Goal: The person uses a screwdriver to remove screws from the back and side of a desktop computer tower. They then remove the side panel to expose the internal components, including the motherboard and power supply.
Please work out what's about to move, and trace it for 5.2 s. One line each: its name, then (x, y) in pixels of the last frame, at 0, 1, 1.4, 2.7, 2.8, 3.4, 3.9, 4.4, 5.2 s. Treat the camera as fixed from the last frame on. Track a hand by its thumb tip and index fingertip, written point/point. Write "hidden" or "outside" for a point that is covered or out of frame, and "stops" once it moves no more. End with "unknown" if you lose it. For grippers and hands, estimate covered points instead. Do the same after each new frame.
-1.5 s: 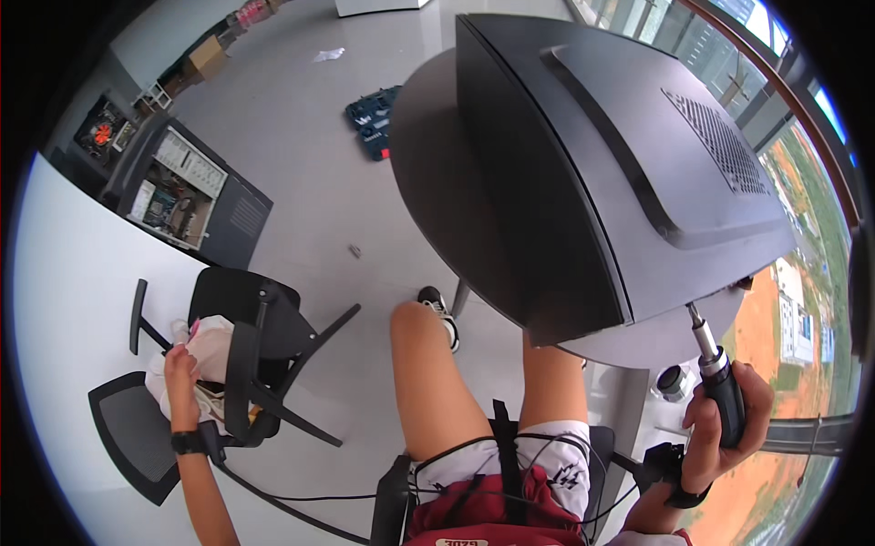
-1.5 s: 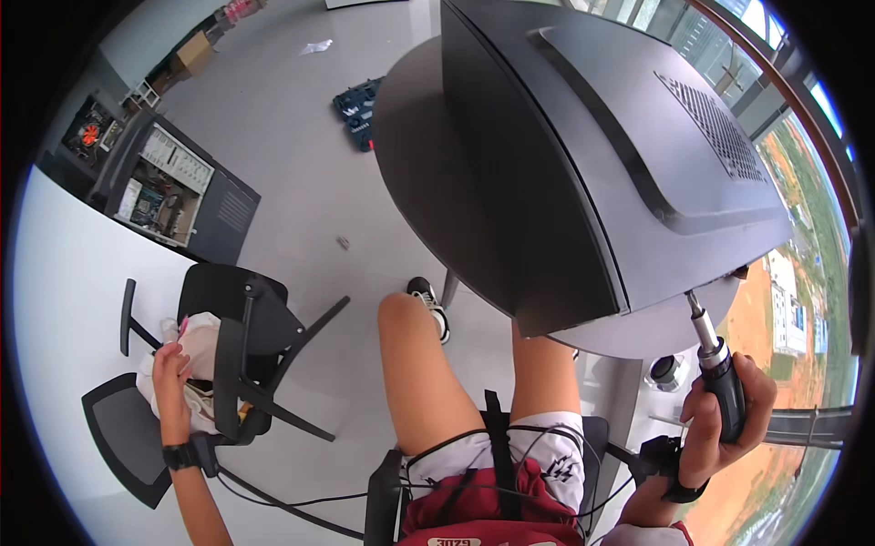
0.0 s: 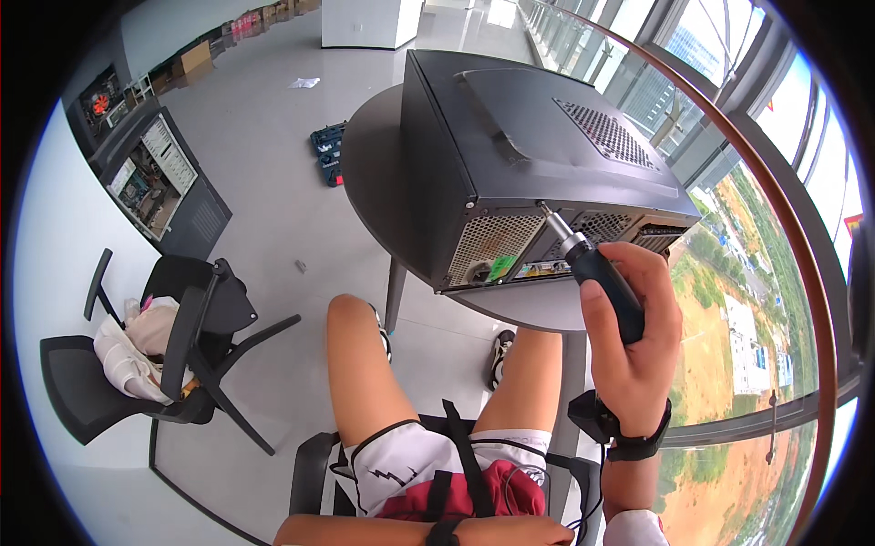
black and silver screwdriver: (591, 266) (567, 241) (580, 259) (563, 259) (568, 261) (574, 268) (578, 249) (573, 260) (579, 263)
left hand: outside (500, 222)/(499, 173) (488, 227)/(507, 177) (501, 257)/(527, 205) (501, 256)/(529, 206) (500, 255)/(527, 207) (497, 255)/(524, 206) (497, 254)/(524, 205) (490, 253)/(521, 204)
right hand: (588, 290)/(607, 258) (584, 245)/(580, 245) (566, 281)/(597, 247) (561, 269)/(578, 253) (563, 272)/(582, 254) (570, 282)/(588, 259) (584, 263)/(582, 251) (562, 285)/(583, 247) (574, 270)/(593, 253)

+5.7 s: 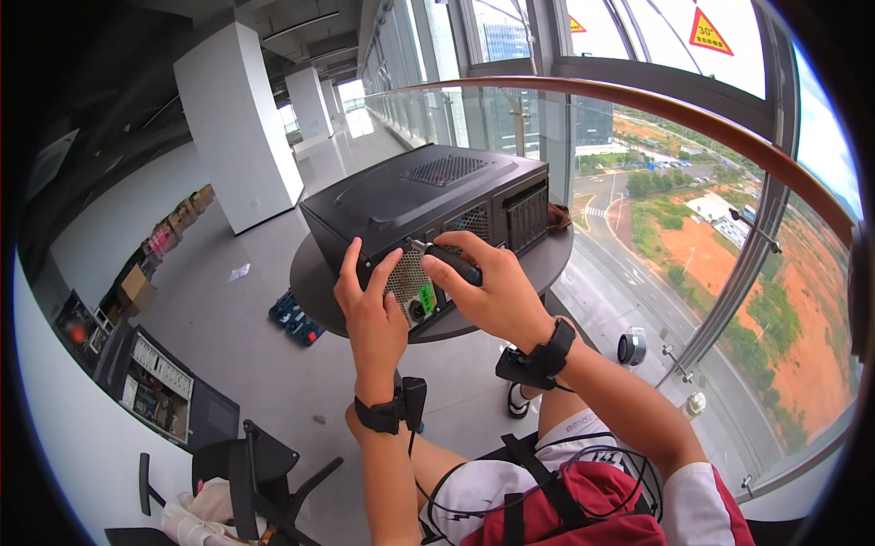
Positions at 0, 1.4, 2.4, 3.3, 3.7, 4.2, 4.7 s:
black and silver screwdriver: (446, 259) (396, 264) (555, 224) (580, 199) (545, 225) (534, 221) (566, 205)
left hand: (389, 297)/(397, 253) (354, 290)/(346, 277) (365, 274)/(360, 260) (356, 276)/(354, 263) (356, 274)/(349, 267) (351, 278)/(347, 266) (347, 276)/(343, 268)
right hand: (435, 270)/(444, 252) (413, 295)/(391, 273) (560, 249)/(560, 229) (575, 220)/(582, 198) (542, 243)/(542, 218) (527, 231)/(528, 213) (560, 212)/(563, 198)

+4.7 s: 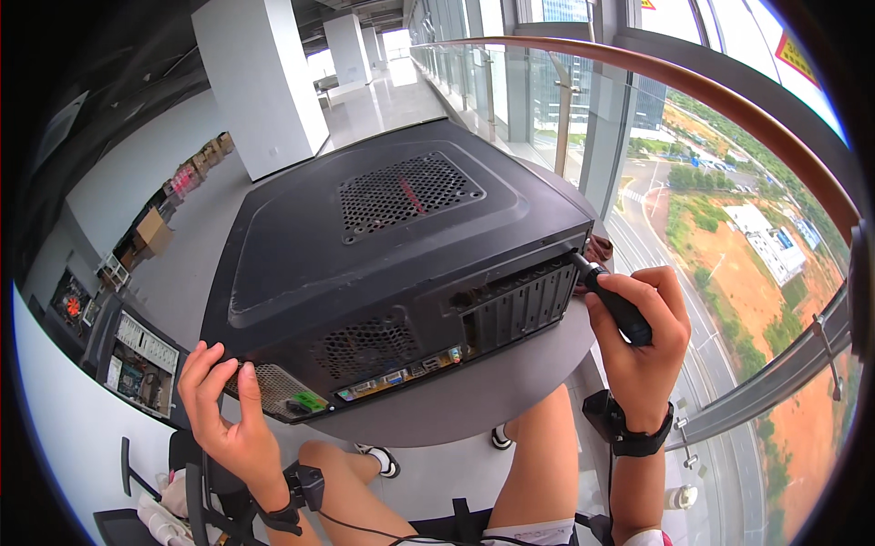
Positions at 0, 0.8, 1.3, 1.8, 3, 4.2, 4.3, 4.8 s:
black and silver screwdriver: (610, 292) (620, 298) (560, 354) (432, 415) (444, 400) (618, 275) (608, 274) (628, 300)
left hand: (240, 371)/(231, 364) (241, 366)/(232, 373) (261, 425)/(254, 432) (390, 462)/(385, 461) (368, 453)/(368, 452) (343, 452)/(347, 452) (316, 443)/(323, 442) (199, 367)/(214, 344)
right hand: (596, 300)/(609, 280) (606, 305)/(621, 283) (550, 367)/(563, 337) (435, 427)/(432, 407) (448, 417)/(444, 387) (612, 270)/(599, 262) (597, 268)/(587, 277) (594, 275)/(602, 295)

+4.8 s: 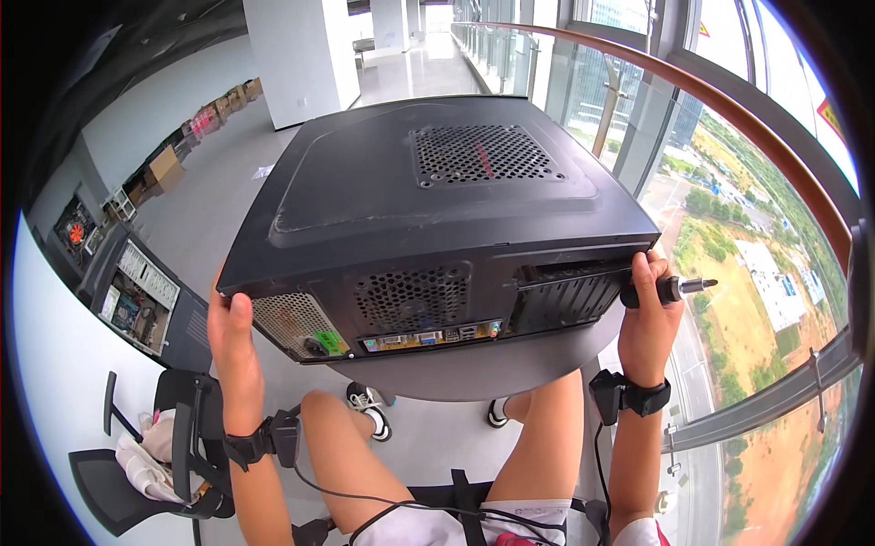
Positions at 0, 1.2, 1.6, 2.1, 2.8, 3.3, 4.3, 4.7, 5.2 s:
black and silver screwdriver: (667, 289) (674, 295) (674, 289) (551, 354) (503, 343) (536, 376) (611, 256) (741, 19) hidden
black desktop computer tower: (435, 235) (435, 235) (435, 235) (433, 235) (436, 236) (453, 219) (438, 225) stops
left hand: (228, 290)/(244, 270) (247, 290)/(259, 270) (258, 288)/(267, 276) (262, 295)/(265, 279) (312, 318)/(278, 286) (333, 310)/(287, 261) (332, 308)/(297, 271) (327, 311)/(294, 282) (326, 314)/(296, 284)
right hand: (641, 261)/(645, 280) (643, 256)/(648, 277) (645, 255)/(655, 285) (530, 365)/(534, 368) (529, 306)/(483, 326) (523, 375)/(504, 370) (632, 247)/(627, 230) unknown

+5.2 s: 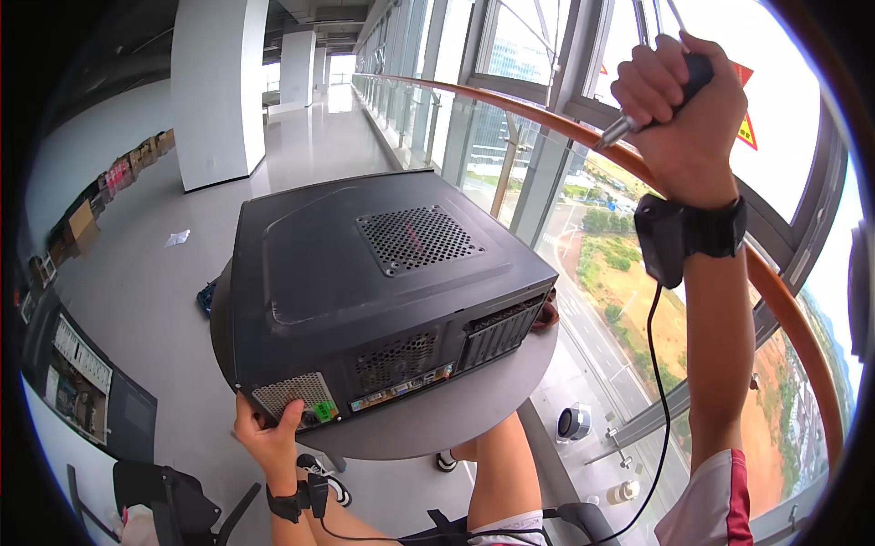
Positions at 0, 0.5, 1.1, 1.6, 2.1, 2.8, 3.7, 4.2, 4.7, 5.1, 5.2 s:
black and silver screwdriver: (654, 101) (545, 332) (513, 391) (491, 402) (465, 374) (466, 368) (457, 343) (456, 335) (453, 341) (462, 302) (465, 319)
black vented side panel: (380, 253) (380, 253) (380, 253) (380, 253) (380, 253) (380, 253) (370, 240) (371, 235) (372, 237) (369, 222) (375, 232)
left hand: (296, 401)/(259, 375) (284, 399)/(246, 374) (340, 458)/(321, 450) (522, 496)/(501, 495) (519, 494)/(485, 506) (287, 388)/(242, 366) (306, 392)/(273, 375) (303, 391)/(271, 372) (303, 389)/(272, 371) (306, 386)/(276, 364) (310, 381)/(279, 358)
right hand: (677, 38)/(690, 84) (578, 316)/(565, 336) (530, 342)/(517, 370) (526, 350)/(486, 371) (481, 380)/(472, 379) (480, 369)/(453, 349) (477, 336)/(451, 342) (473, 330)/(451, 325) (472, 324)/(439, 336) (468, 272)/(456, 315) (473, 292)/(456, 332)

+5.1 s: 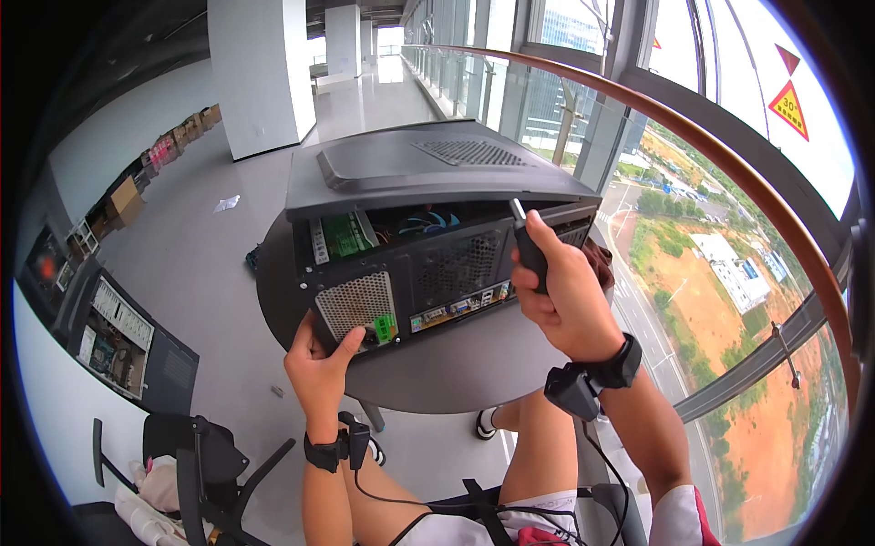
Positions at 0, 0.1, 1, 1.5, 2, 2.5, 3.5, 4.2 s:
black and silver screwdriver: (529, 246) (530, 265) (536, 272) (519, 258) (535, 162) (543, 92) hidden hidden
black vented side panel: (435, 164) (440, 174) (453, 177) (439, 181) (447, 136) (417, 83) outside hidden
left hand: (357, 330)/(327, 307) (362, 325)/(332, 301) (343, 323)/(323, 307) (349, 323)/(325, 303) (349, 322)/(328, 305) (352, 321)/(329, 303) (297, 338)/(235, 302) unknown
right hand: (536, 214)/(521, 259) (540, 237)/(520, 278) (505, 283)/(534, 283) (534, 251)/(526, 233) (551, 163)/(549, 141) (559, 84)/(559, 71) unknown

